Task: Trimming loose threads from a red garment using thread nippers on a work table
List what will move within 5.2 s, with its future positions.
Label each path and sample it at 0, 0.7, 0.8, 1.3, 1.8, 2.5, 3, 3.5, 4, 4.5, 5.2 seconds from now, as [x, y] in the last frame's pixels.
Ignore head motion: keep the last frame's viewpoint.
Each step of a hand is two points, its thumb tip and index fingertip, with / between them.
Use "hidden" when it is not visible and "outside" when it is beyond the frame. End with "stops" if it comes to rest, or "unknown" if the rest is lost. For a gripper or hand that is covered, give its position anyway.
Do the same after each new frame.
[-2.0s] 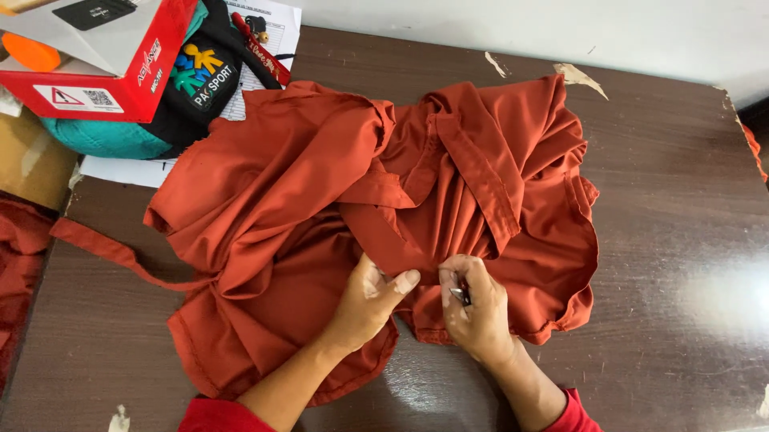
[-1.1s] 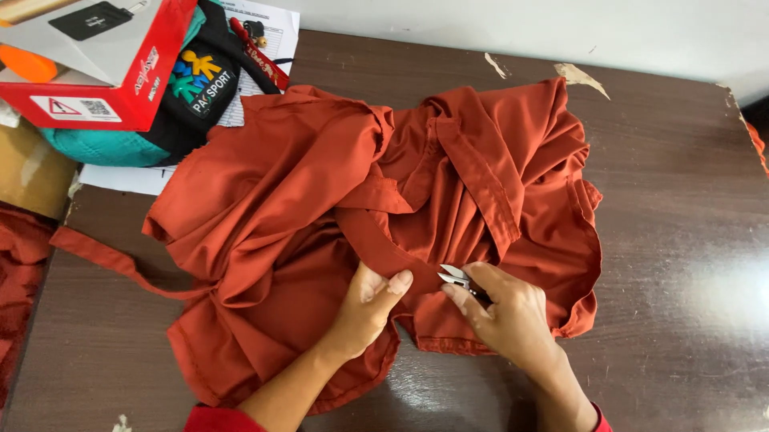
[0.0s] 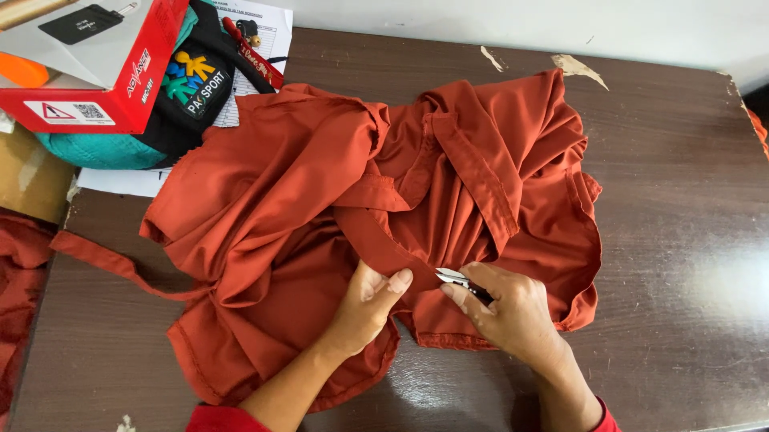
rust-red garment: [375, 230] [378, 234] [378, 234] [389, 237] [378, 240] [400, 264] [391, 258] [390, 252] [377, 249] [346, 220] [364, 224]
thread nippers: [461, 282] [476, 296] [486, 350] [451, 296] [598, 229] [599, 226] [554, 230] [590, 221] [358, 265] [380, 223] [359, 274]
left hand: [406, 275]/[406, 259] [409, 279]/[408, 264] [408, 279]/[406, 261] [377, 236]/[352, 255] [128, 133]/[130, 134] [148, 244]/[164, 198] [227, 223]/[217, 194] [229, 244]/[231, 242] [293, 282]/[298, 283] [308, 267]/[309, 254] [309, 271]/[318, 265]
right hand: [446, 288]/[463, 288] [442, 306]/[447, 312] [457, 353]/[462, 363] [436, 300]/[437, 289] [577, 214]/[577, 237] [576, 207]/[548, 216] [526, 224]/[520, 224] [549, 224]/[552, 226] [337, 262]/[339, 259] [354, 219]/[346, 225] [335, 268]/[329, 272]

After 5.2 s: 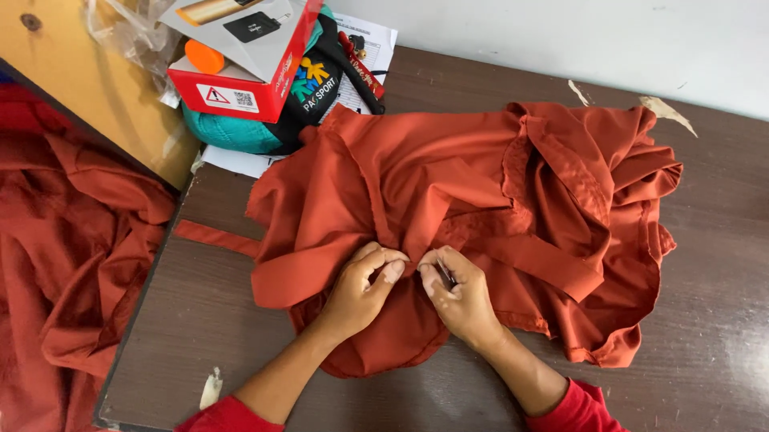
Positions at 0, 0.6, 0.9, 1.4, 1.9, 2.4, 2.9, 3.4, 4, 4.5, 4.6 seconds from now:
rust-red garment: [457, 228] [455, 228] [454, 223] [436, 230] [452, 231] [461, 224] [449, 227] [460, 224] [454, 235] [436, 233] [437, 233]
thread nippers: [445, 274] [410, 376] [402, 350] [593, 200] [613, 203] [632, 207] stops
left hand: [400, 263]/[408, 260] [386, 254]/[395, 261] [386, 257]/[395, 261] [263, 222]/[262, 215] [444, 256]/[448, 227] [450, 241]/[455, 226] [535, 195]/[537, 186] [542, 240]/[539, 239] [419, 267]/[422, 252] [409, 273]/[416, 251] [402, 273]/[414, 249]
right hand: [423, 265]/[416, 267] [385, 395]/[405, 387] [393, 363]/[379, 357] [566, 206]/[587, 195] [591, 198]/[588, 202] [601, 199]/[608, 207] [604, 201]/[597, 204] [608, 200]/[601, 203] [602, 204]/[600, 203] stops

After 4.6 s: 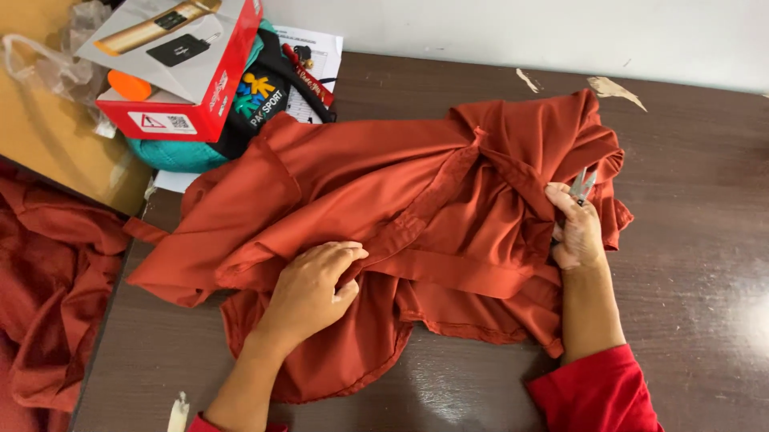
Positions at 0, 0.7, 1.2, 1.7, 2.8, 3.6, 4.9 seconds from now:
rust-red garment: [390, 234] [397, 236] [394, 239] [387, 240] [389, 243] [361, 236] [416, 237]
thread nippers: [580, 190] [578, 189] [579, 200] [418, 204] [411, 230] [411, 257] [647, 184]
left hand: [355, 277]/[365, 253] [323, 238]/[342, 229] [334, 241]/[351, 232] [335, 246]/[352, 233] [337, 246]/[355, 234] [268, 231]/[334, 219] [397, 233]/[397, 238]
right hand: [548, 189]/[547, 188] [547, 190]/[551, 193] [523, 173]/[516, 170] [385, 222]/[385, 217] [402, 241]/[410, 227] [385, 257]/[385, 247] [584, 178]/[594, 168]

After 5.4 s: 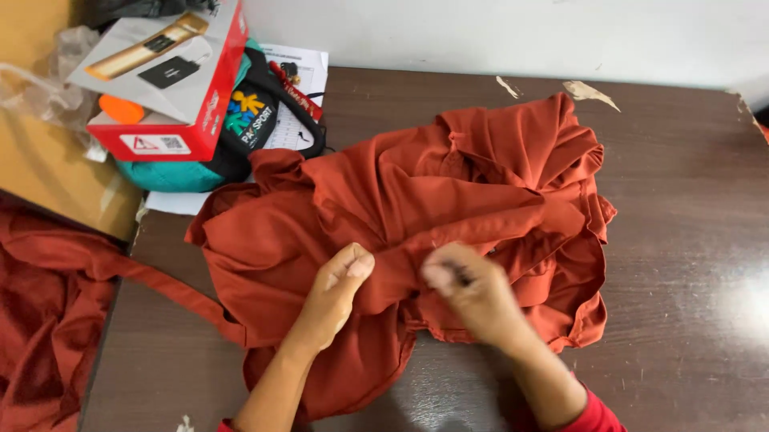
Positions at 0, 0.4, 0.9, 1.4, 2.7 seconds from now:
thread nippers: [458, 274] [491, 282] [530, 291] [540, 311] [547, 232]
left hand: [367, 258]/[357, 279] [350, 250]/[344, 268] [175, 235]/[176, 230] [401, 308]/[399, 258] [327, 245]/[316, 248]
right hand: [427, 272]/[429, 279] [598, 389]/[597, 393] [509, 287]/[510, 291] [521, 312]/[505, 294] [514, 241]/[520, 243]

